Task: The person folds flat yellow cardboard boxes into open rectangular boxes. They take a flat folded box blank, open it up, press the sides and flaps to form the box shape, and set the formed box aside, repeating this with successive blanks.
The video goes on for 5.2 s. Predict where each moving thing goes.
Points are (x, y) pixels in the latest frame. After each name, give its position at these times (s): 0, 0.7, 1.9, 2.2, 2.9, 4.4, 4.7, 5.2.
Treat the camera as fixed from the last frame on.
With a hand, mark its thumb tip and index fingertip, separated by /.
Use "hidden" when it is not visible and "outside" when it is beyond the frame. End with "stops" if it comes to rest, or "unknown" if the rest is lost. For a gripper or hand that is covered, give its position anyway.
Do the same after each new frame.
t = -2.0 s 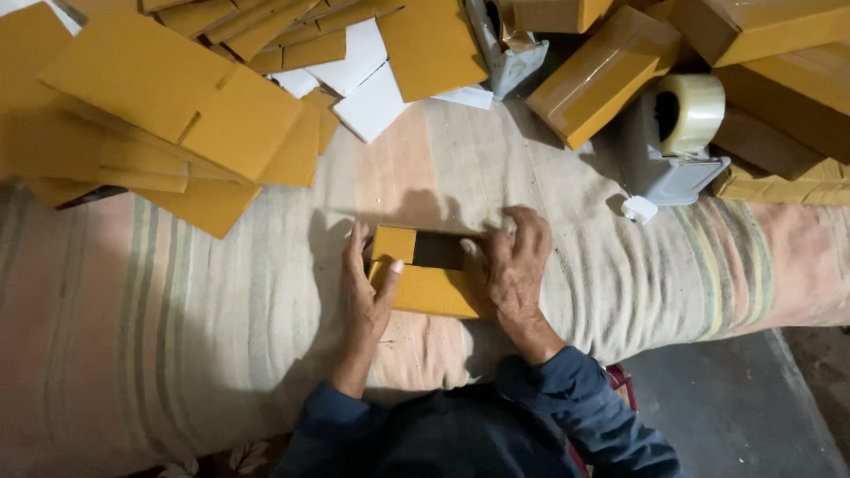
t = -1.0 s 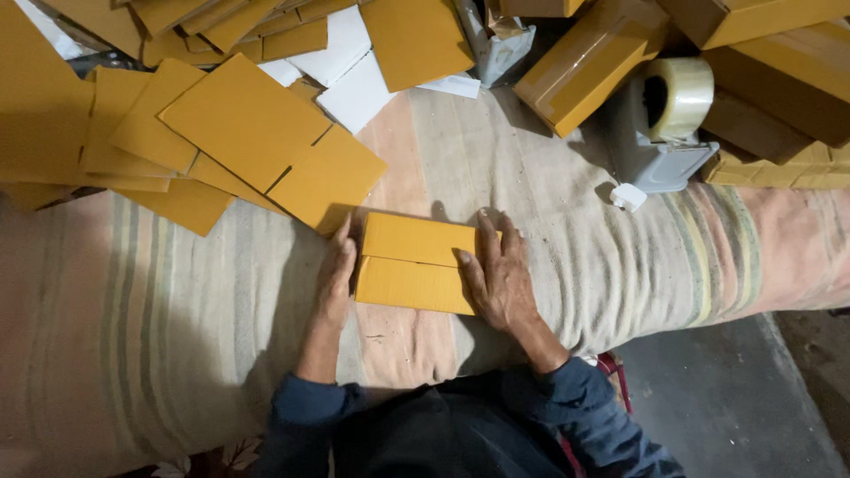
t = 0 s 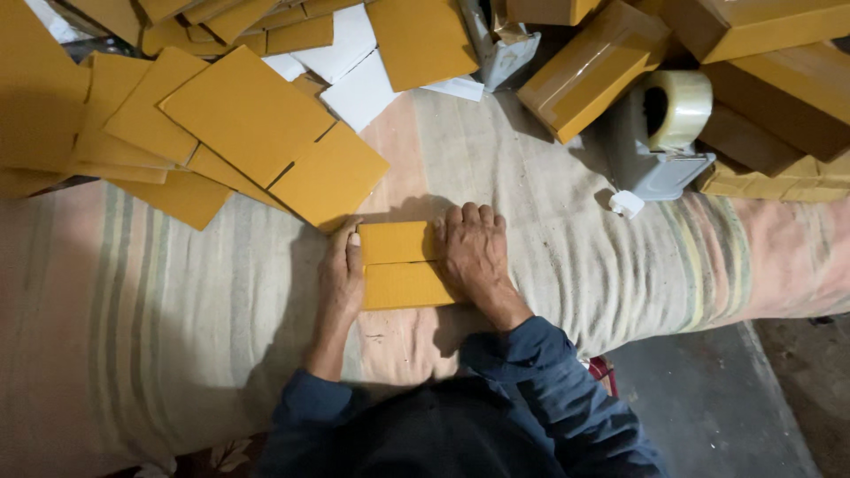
left hand: (354, 235)/(357, 214) (390, 215)/(380, 225) (416, 226)/(403, 222) (402, 226)/(395, 213) (410, 324)/(412, 238) (398, 260)/(377, 222) (376, 259)/(371, 221) (388, 258)/(347, 227)
right hand: (432, 225)/(447, 221) (441, 220)/(451, 221) (452, 217)/(461, 221) (408, 234)/(418, 224) (408, 312)/(425, 225) (430, 252)/(454, 210) (382, 260)/(387, 218) (458, 246)/(468, 226)

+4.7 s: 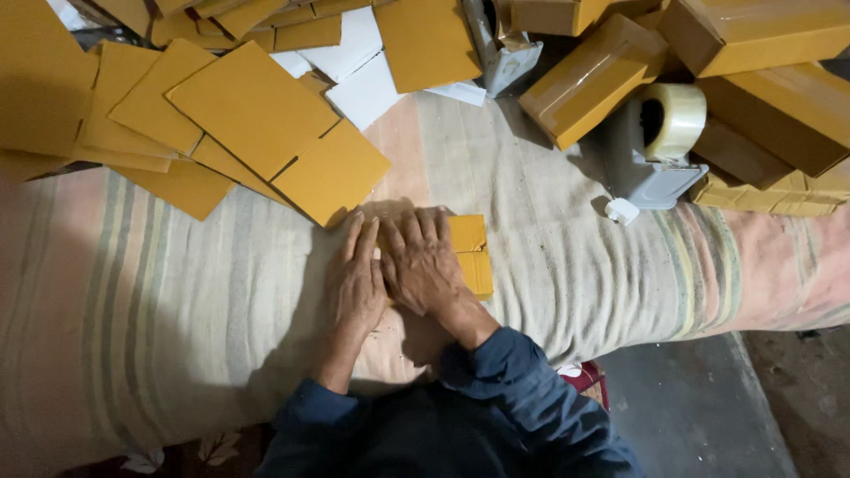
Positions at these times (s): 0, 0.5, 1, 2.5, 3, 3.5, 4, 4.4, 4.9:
yellow cardboard box: (428, 259) (423, 263) (439, 303) hidden hidden hidden hidden hidden hidden
yellow cardboard box: (275, 133) (275, 133) (275, 133) (425, 279) (427, 250) (431, 234) (428, 226) (429, 230) (422, 235)
left hand: (378, 255)/(374, 218) (389, 255)/(350, 224) (345, 250)/(348, 228) (307, 261)/(309, 230) (317, 247)/(305, 192) (396, 277)/(358, 199) (394, 272)/(349, 206) (401, 261)/(399, 242) (388, 252)/(377, 227)
right hand: (384, 257)/(390, 216) (458, 246)/(469, 226) (490, 295)/(500, 262) (537, 266)/(538, 237) (506, 243)/(522, 207) (503, 248)/(503, 222) (444, 229)/(446, 181) (445, 232)/(457, 177) (483, 233)/(504, 201)

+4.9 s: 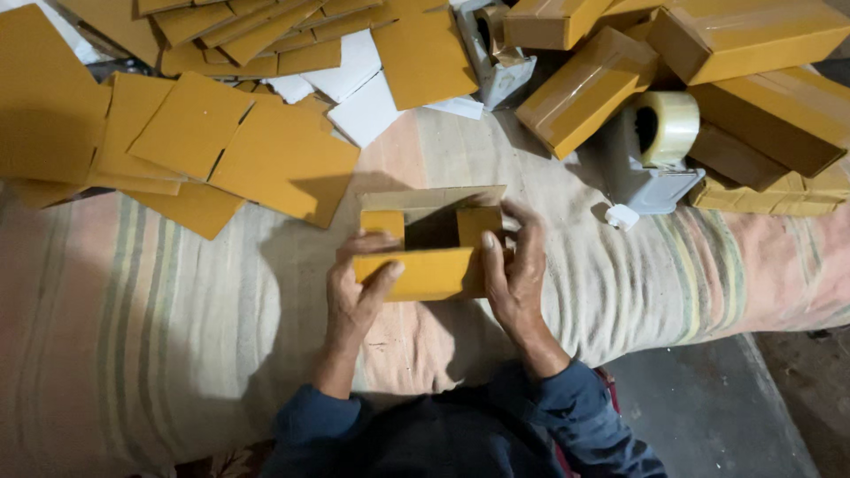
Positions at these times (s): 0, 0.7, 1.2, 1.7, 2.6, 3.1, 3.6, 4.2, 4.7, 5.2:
left hand: (397, 264)/(386, 241) (371, 253)/(371, 210) (363, 252)/(347, 220) (435, 227)/(428, 198) (411, 224)/(403, 213) (380, 225)/(370, 218) (410, 250)/(409, 215) (412, 303)/(396, 233) (416, 301)/(392, 237) (419, 257)/(405, 241)
right hand: (488, 243)/(507, 211) (398, 244)/(419, 203) (404, 241)/(419, 197) (434, 240)/(444, 198) (446, 216)/(460, 192) (482, 215)/(490, 202) (414, 280)/(440, 224) (474, 281)/(475, 224) (473, 289)/(476, 231) (459, 248)/(466, 225)

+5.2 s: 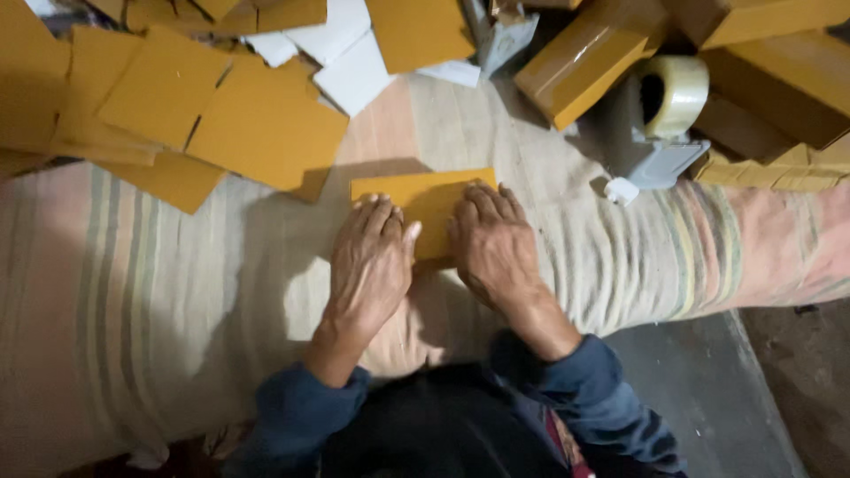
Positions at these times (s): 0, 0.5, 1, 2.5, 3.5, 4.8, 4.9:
yellow cardboard box: (425, 219) (423, 222) (421, 227) (429, 240) stops
left hand: (411, 229)/(396, 212) (407, 189)/(398, 188) (412, 188)/(397, 192) (398, 277)/(371, 244) (363, 242)/(326, 195) (395, 193)/(384, 194) (380, 188)/(372, 192)
right hand: (453, 219)/(460, 195) (418, 182)/(430, 182) (423, 191)/(438, 184) (485, 239)/(482, 216) (421, 234)/(453, 189) (409, 211)/(421, 194) (393, 211)/(400, 200)

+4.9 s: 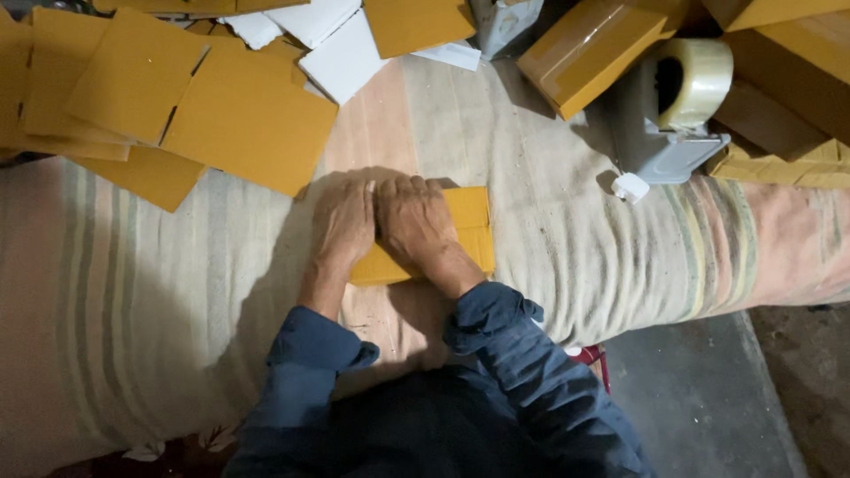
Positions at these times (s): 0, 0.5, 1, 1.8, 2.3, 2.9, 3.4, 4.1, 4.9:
yellow cardboard box: (422, 238) (422, 235) (419, 236) (412, 234) (394, 210) stops
left hand: (373, 183)/(365, 186) (376, 178)/(374, 184) (366, 176)/(364, 185) (398, 286)/(380, 221) (384, 257)/(366, 204) (382, 180)/(364, 170) (378, 163)/(367, 168) (378, 163)/(362, 166) (370, 189)/(352, 162)
right hand: (386, 208)/(394, 196) (394, 203)/(404, 196) (450, 194)/(468, 185) (443, 282)/(445, 192) (439, 248)/(452, 184) (415, 182)/(440, 157) (390, 174)/(399, 172) (391, 163)/(407, 156) (414, 188)/(435, 156)

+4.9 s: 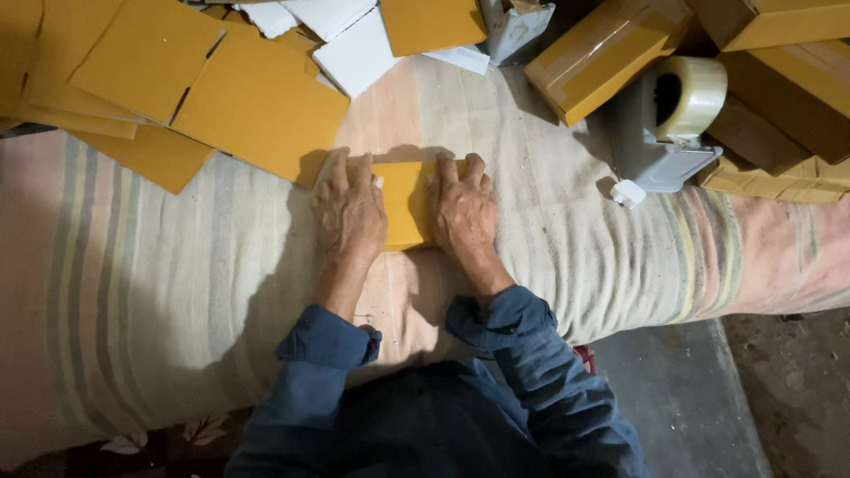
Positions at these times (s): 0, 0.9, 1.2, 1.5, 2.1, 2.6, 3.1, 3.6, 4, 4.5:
yellow cardboard box: (404, 204) (404, 206) (402, 206) (403, 206) (412, 214) (165, 299) hidden hidden hidden hidden
yellow cardboard box blank: (209, 88) (209, 88) (209, 88) (209, 88) (209, 88) (216, 80) (289, 56) (443, 220) (433, 213) (435, 218)
left hand: (383, 181)/(365, 154) (384, 181)/(363, 157) (378, 181)/(363, 160) (381, 181)/(363, 159) (358, 196)/(330, 163) (287, 119)/(275, 123) (298, 179)/(289, 183) (343, 204)/(334, 178) (378, 205)/(353, 169) (389, 214)/(381, 208)
right hand: (426, 181)/(447, 153) (418, 184)/(444, 157) (422, 181)/(446, 155) (422, 180)/(445, 155) (455, 200)/(480, 167) (285, 269)/(298, 213) (404, 288)/(437, 203) (564, 209)/(572, 182) (537, 195)/(527, 165) (490, 180)/(486, 159)

